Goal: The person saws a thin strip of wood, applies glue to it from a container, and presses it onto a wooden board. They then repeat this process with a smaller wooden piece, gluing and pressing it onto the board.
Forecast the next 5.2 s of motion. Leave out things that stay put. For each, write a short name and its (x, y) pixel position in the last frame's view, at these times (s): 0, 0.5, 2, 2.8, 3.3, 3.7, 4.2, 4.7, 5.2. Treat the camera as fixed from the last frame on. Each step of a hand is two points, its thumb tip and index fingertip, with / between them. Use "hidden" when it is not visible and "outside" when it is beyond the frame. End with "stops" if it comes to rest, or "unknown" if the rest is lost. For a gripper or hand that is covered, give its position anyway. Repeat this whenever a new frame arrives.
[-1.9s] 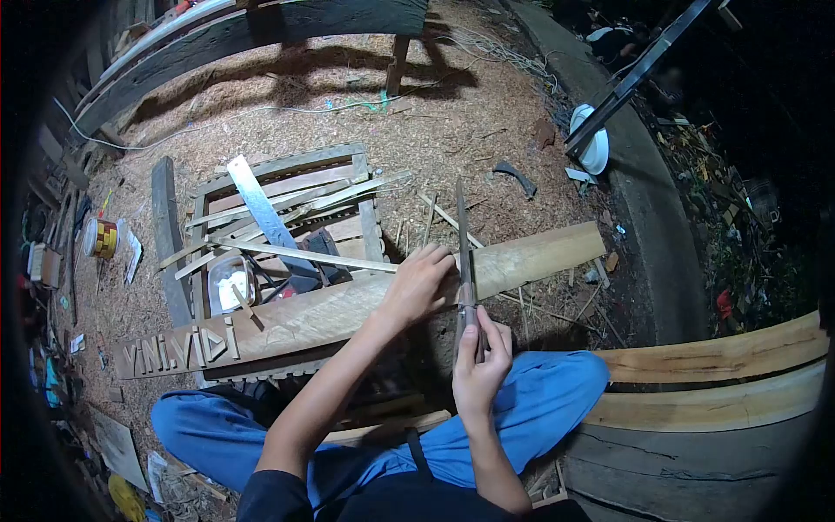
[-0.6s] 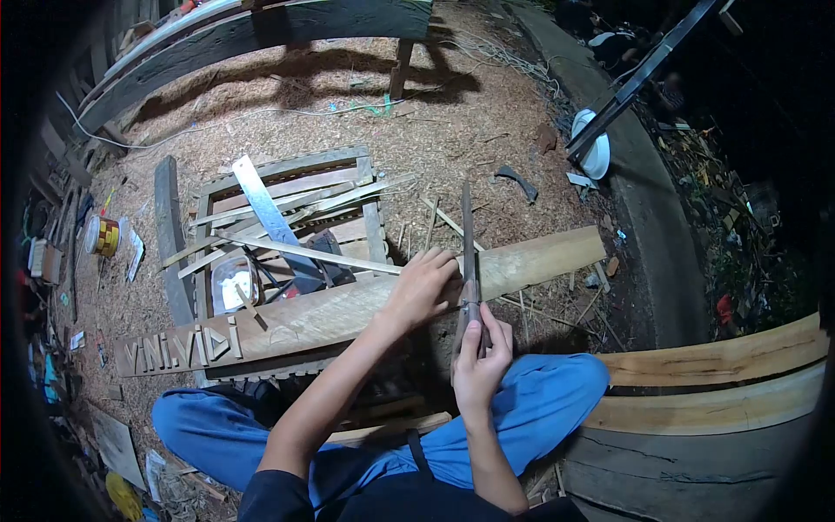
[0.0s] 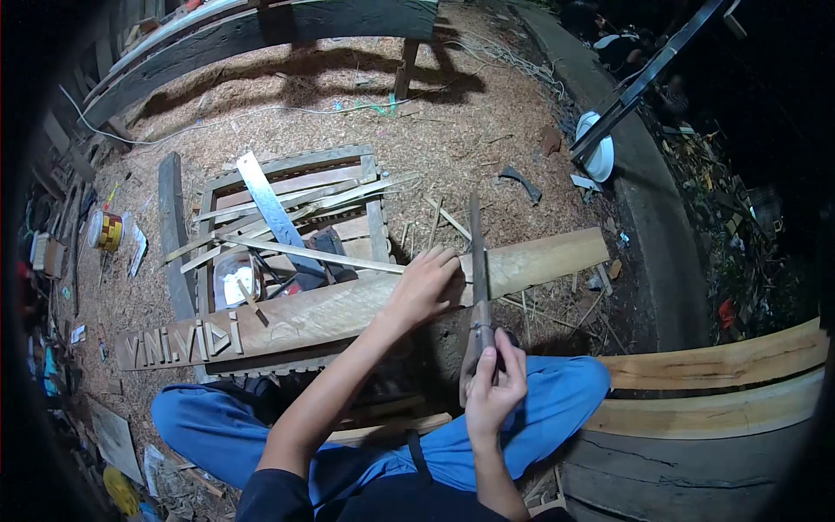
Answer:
right hand: (486, 349)/(492, 331) (484, 327)/(489, 309) (477, 346)/(480, 333) (477, 351)/(481, 337) (477, 358)/(482, 345) (477, 332)/(482, 316) (476, 347)/(483, 332) (482, 354)/(487, 338) (488, 347)/(500, 328)

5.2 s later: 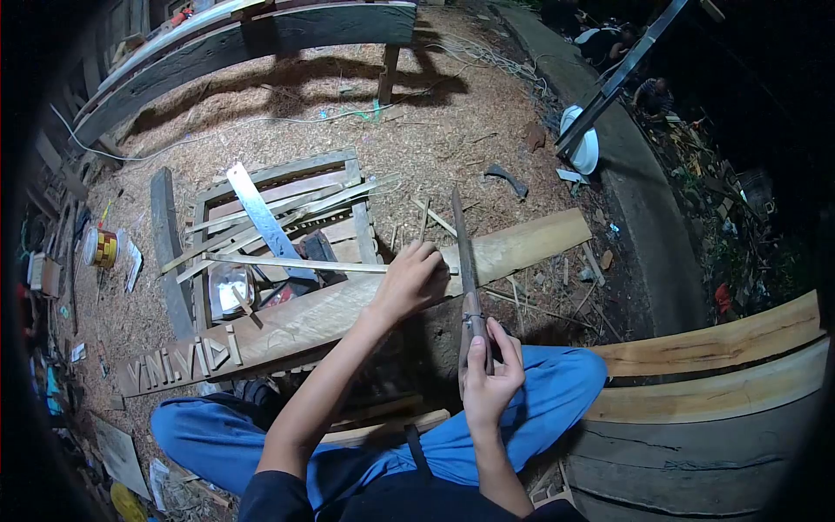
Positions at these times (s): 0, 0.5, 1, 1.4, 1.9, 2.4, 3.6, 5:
hand saw with wooden handle: (468, 281) (457, 268) (429, 228) (324, 233) (298, 232) (282, 233) stops
long thin wooden strip: (333, 266) (324, 263) (276, 234) (186, 299) (155, 328) (177, 322) (180, 333) (187, 337)
left hand: (434, 282)/(436, 259) (425, 277)/(429, 260) (377, 253)/(386, 238) (270, 285)/(270, 268) (228, 316)/(225, 290) (256, 317)/(254, 285) (262, 336)/(265, 308) (271, 321)/(262, 302)
right hand: (476, 338)/(487, 319) (470, 323)/(479, 306) (448, 307)/(453, 289) (343, 283)/(342, 263) (319, 279)/(308, 256) (300, 296)/(287, 276) (295, 311)/(290, 294) (294, 314)/(282, 295)

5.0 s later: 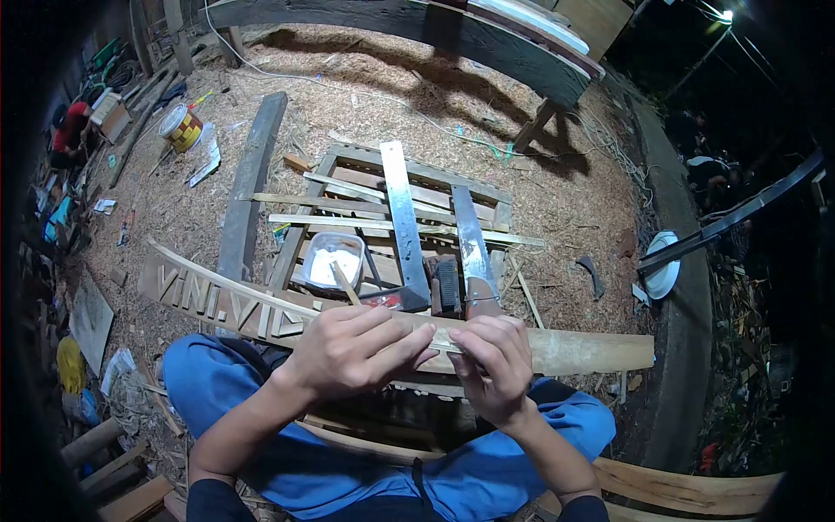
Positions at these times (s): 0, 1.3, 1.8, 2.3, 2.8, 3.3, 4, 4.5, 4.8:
hand saw with wooden handle: (476, 269) (486, 274) (591, 337) (564, 339) (561, 338) (561, 339) (553, 371) (560, 343) (558, 341)
long thin wooden strip: (298, 311) (302, 283) (452, 259) (450, 294) (446, 281) (443, 288) (442, 295) stops
left hand: (422, 346)/(431, 326) (419, 320)/(446, 307) (518, 351)/(536, 344) (531, 337)/(542, 330) stops
right hand: (447, 348)/(454, 329) (471, 340)/(493, 311) (568, 402)/(586, 390) (548, 399)/(556, 381) (545, 397)/(557, 382) (545, 399)/(554, 382) (541, 424)/(545, 407) (552, 391)/(553, 376) (551, 390)/(552, 375)

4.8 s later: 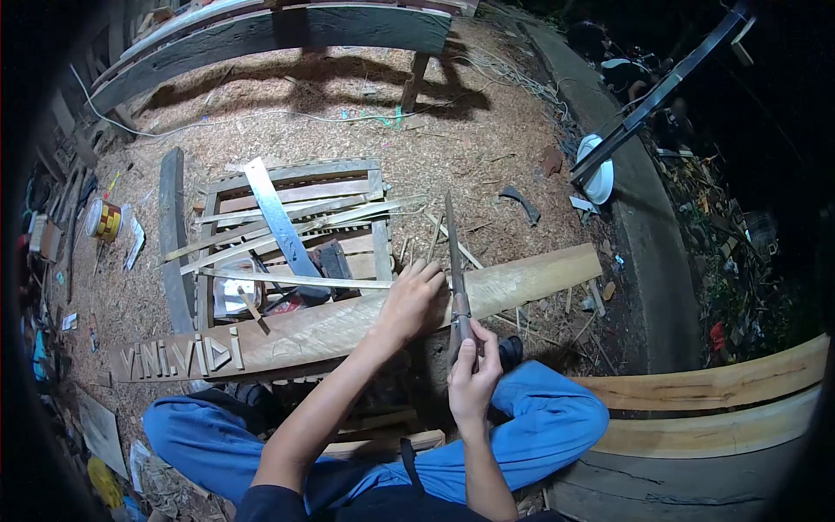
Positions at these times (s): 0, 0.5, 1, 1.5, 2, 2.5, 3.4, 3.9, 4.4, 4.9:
hand saw with wooden handle: (458, 284) (464, 320) (461, 276) (458, 275) (486, 304) (456, 276) (457, 275) (455, 276) (456, 283) (487, 302)
right hand: (466, 337)/(467, 321) (480, 381)/(479, 361) (472, 323)/(472, 307) (472, 322)/(472, 306) (492, 370)/(494, 350) (472, 323)/(471, 307) (472, 323)/(470, 307) (474, 320)/(475, 302) (473, 329)/(472, 312) (502, 353)/(501, 332)

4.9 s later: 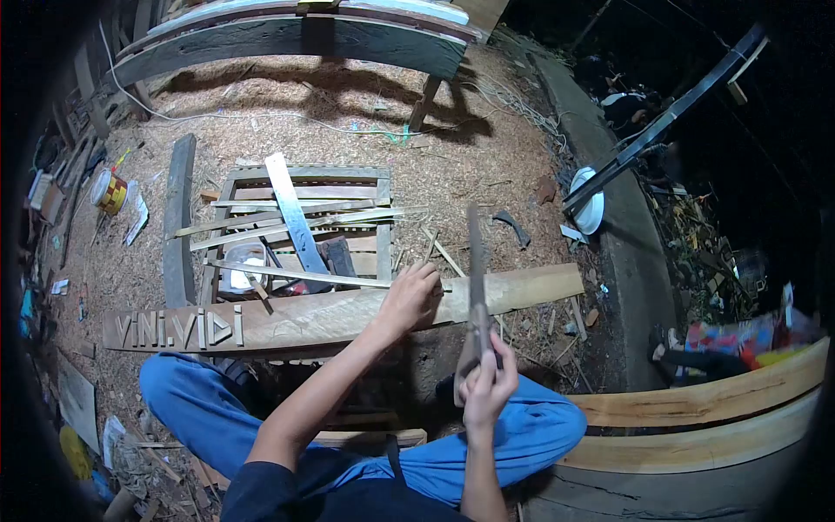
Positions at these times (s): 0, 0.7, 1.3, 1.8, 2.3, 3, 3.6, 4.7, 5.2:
hand saw with wooden handle: (478, 300) (456, 319) (460, 286) (454, 276) stops
right hand: (488, 346)/(488, 329) (468, 360)/(466, 345) (467, 330)/(467, 316) (460, 318)/(459, 306) (464, 316)/(467, 301) (458, 320)/(459, 308) (461, 326)/(462, 312) (461, 322)/(463, 308) (462, 327)/(460, 316)

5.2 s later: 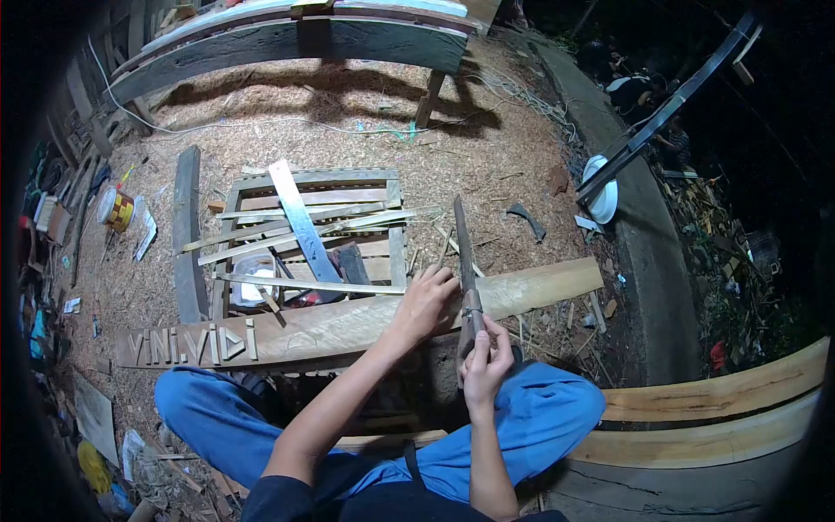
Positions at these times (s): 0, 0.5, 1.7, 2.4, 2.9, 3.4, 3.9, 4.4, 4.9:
hand saw with wooden handle: (470, 282) (473, 282) (476, 316) (468, 280) (478, 326) (468, 280) (485, 323) (468, 284) (496, 299)
right hand: (482, 330)/(479, 319) (485, 329)/(483, 316) (486, 374)/(487, 357) (484, 324)/(482, 311) (498, 374)/(493, 357) (486, 321)/(482, 309) (502, 377)/(498, 360) (482, 326)/(481, 312) (504, 364)/(503, 345)

